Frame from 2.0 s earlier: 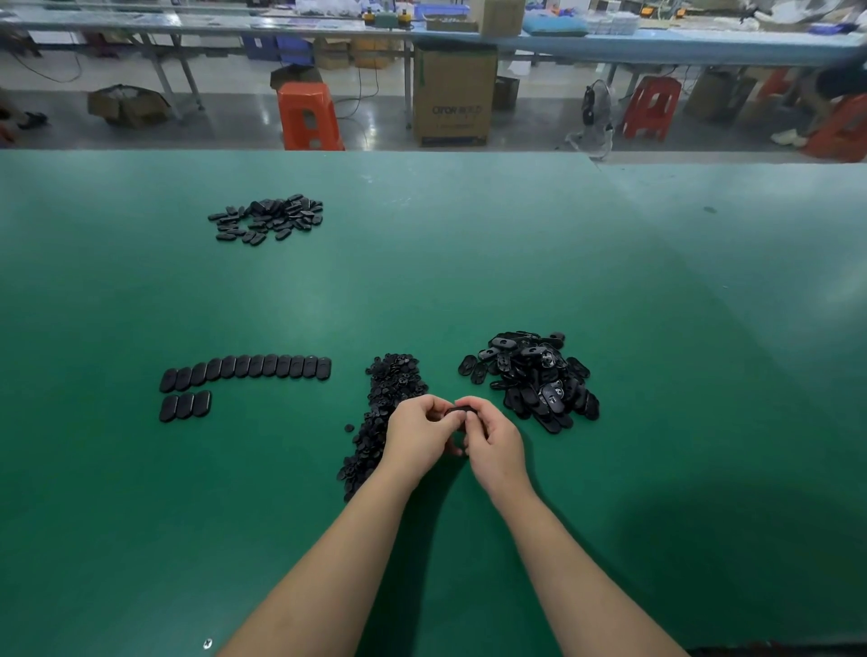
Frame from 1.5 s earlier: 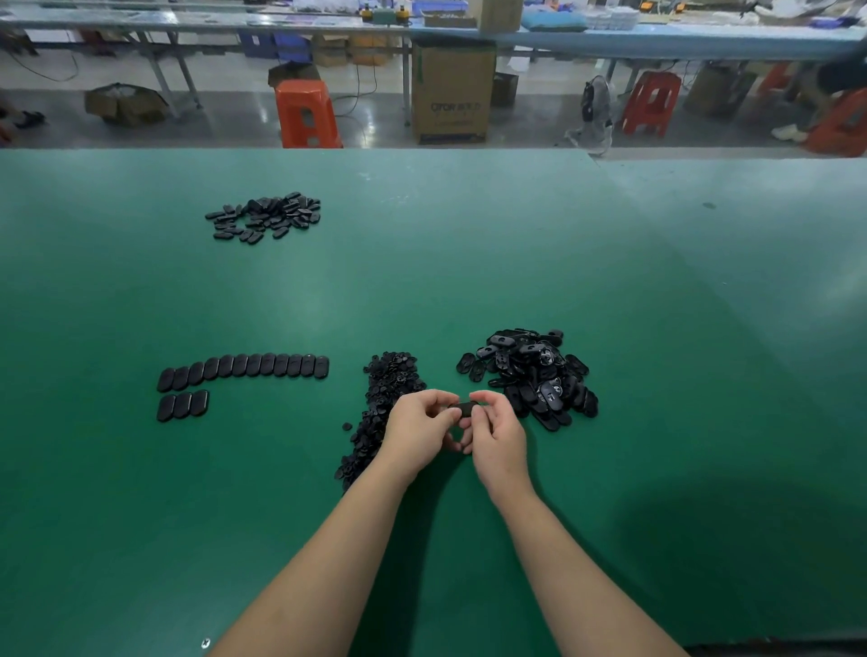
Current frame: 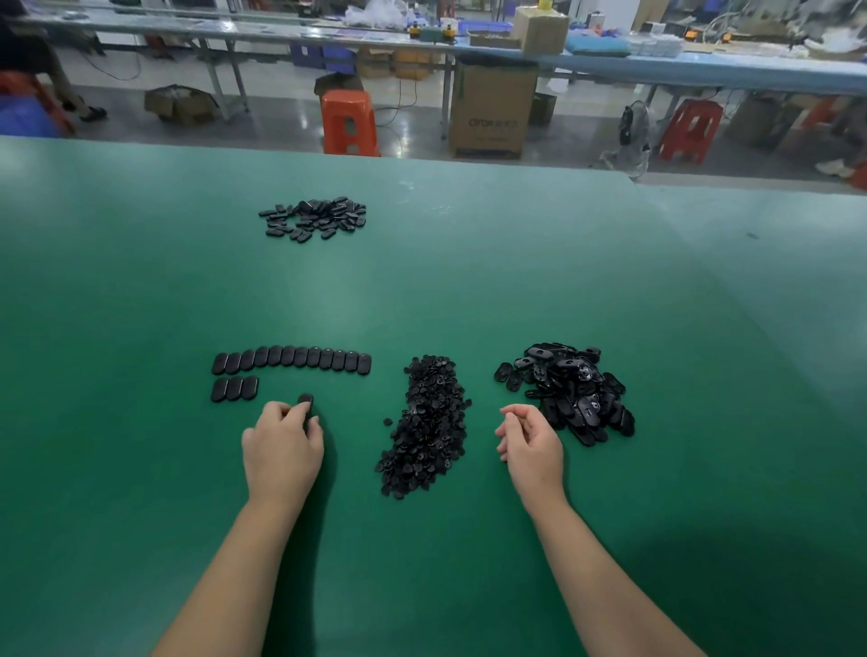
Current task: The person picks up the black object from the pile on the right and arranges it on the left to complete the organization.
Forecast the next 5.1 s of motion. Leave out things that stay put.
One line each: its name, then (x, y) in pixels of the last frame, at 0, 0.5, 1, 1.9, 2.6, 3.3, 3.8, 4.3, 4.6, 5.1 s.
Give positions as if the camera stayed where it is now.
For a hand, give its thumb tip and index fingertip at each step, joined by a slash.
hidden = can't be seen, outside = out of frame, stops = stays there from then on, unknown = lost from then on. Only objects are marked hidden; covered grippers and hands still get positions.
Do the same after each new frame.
black oval plastic shell: (306, 405) (264, 387) stops
black oval plastic shell: hidden hidden hidden hidden (551, 405) (495, 412) (497, 412) (507, 416) (501, 422) (505, 410)
left hand: (307, 422)/(300, 410) (282, 401)/(260, 385) (384, 402)/(384, 399) (379, 412)/(378, 417) (378, 415)/(377, 421) (370, 407)/(371, 398) (370, 410)/(375, 406) (369, 410)/(374, 404) (371, 409)/(374, 401) (382, 399)/(390, 397)
right hand: (510, 417)/(500, 415) (508, 419)/(498, 417) (508, 420)/(496, 419) (527, 405)/(522, 405) (547, 408)/(555, 396) (505, 415)/(500, 411) (507, 419)/(500, 406) (500, 419)/(502, 413) (498, 423)/(504, 420) (514, 415)/(508, 413)

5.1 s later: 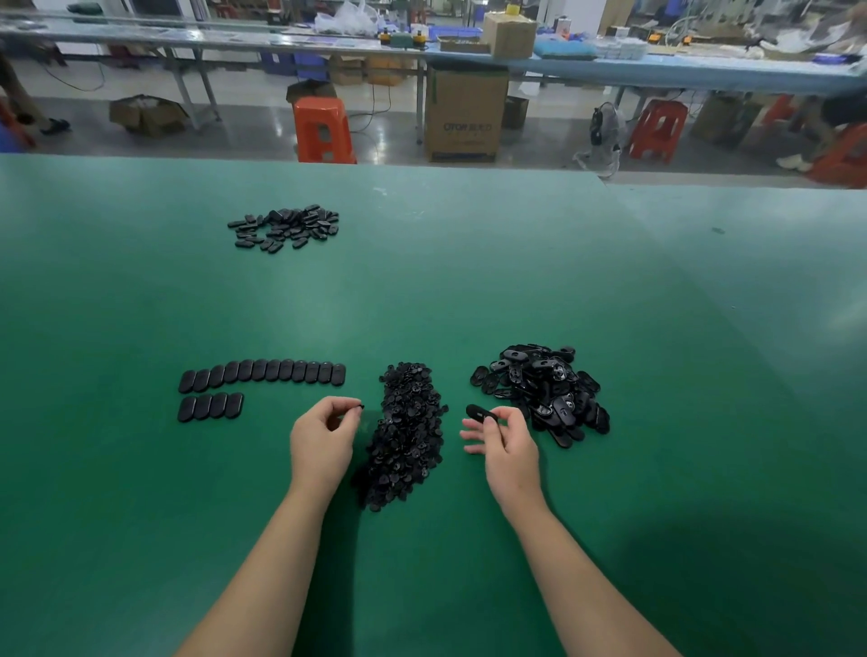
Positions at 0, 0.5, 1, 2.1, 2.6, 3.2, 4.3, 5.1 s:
black oval plastic shell: (481, 415) (475, 417) (478, 419) (476, 421) (476, 420) (484, 420) (293, 417) (253, 404)
small black plastic button: (360, 406) (464, 413) (471, 415) hidden hidden hidden hidden hidden
left hand: (356, 410)/(364, 408) (460, 416)/(464, 415) (463, 415)/(469, 419) (466, 420)/(465, 422) (464, 420)/(462, 423) (468, 418)/(470, 423) (292, 420)/(279, 422) (250, 420)/(252, 402)

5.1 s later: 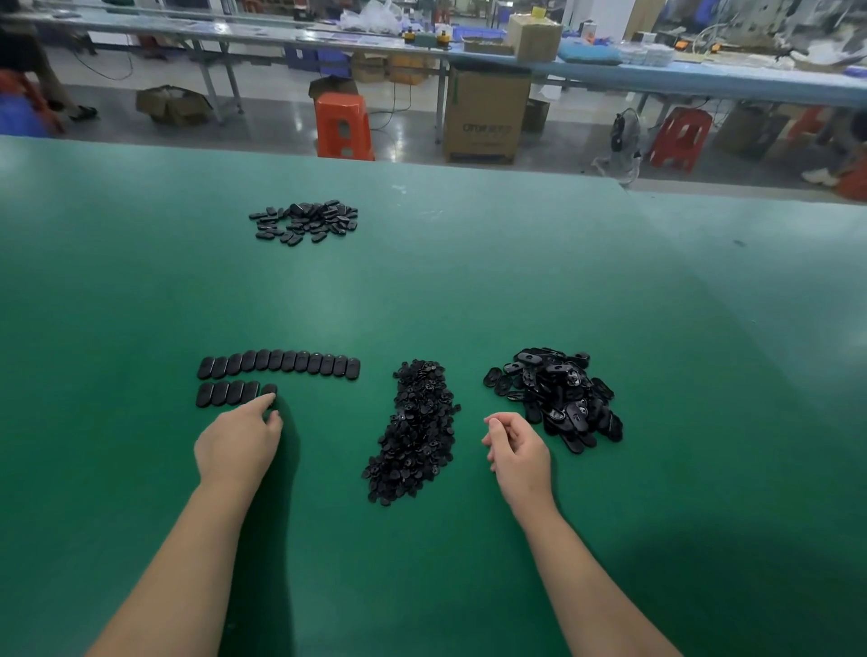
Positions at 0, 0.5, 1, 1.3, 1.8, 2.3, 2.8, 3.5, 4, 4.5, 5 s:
black oval plastic shell: hidden hidden hidden hidden hidden hidden (512, 425) (513, 414) (474, 417) (483, 423) (480, 427)
left hand: (265, 409)/(268, 392) (365, 409)/(367, 407) (380, 424)/(381, 416) (386, 425)/(382, 417) (373, 423)/(368, 429) (368, 416)/(364, 427) (363, 412)/(358, 426) (360, 412)/(357, 425) (351, 416)/(362, 406) (349, 409)/(350, 408) (356, 414)/(360, 414)
right hand: (495, 423)/(483, 428) (491, 424)/(482, 430) (492, 428)/(482, 429) (490, 431)/(480, 430) (484, 422)/(479, 418) (508, 422)/(510, 420) (507, 425)/(514, 410) (512, 417)/(511, 407) (480, 428)/(474, 412) (479, 428)/(480, 421) (470, 425)/(480, 420)

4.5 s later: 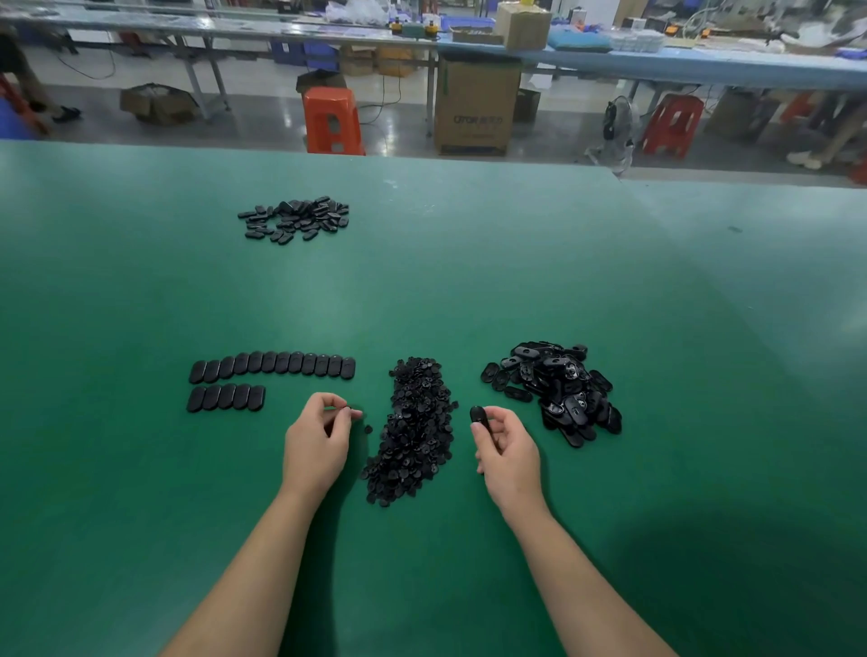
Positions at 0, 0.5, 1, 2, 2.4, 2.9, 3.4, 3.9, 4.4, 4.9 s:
black oval plastic shell: (481, 420) (478, 424) (485, 416) (470, 414) (476, 414) (473, 416) (481, 421) (480, 423) (484, 421) (386, 391)
small black plastic button: (351, 408) (357, 412) (460, 411) hidden hidden hidden hidden hidden hidden hidden
left hand: (344, 410)/(345, 409) (352, 415)/(356, 414) (456, 413)/(459, 410) (468, 413)/(460, 408) (464, 411)/(466, 415) (469, 416)/(463, 405) (464, 422)/(467, 422) (465, 424)/(465, 425) (466, 424)/(472, 420) (384, 402)/(379, 392)

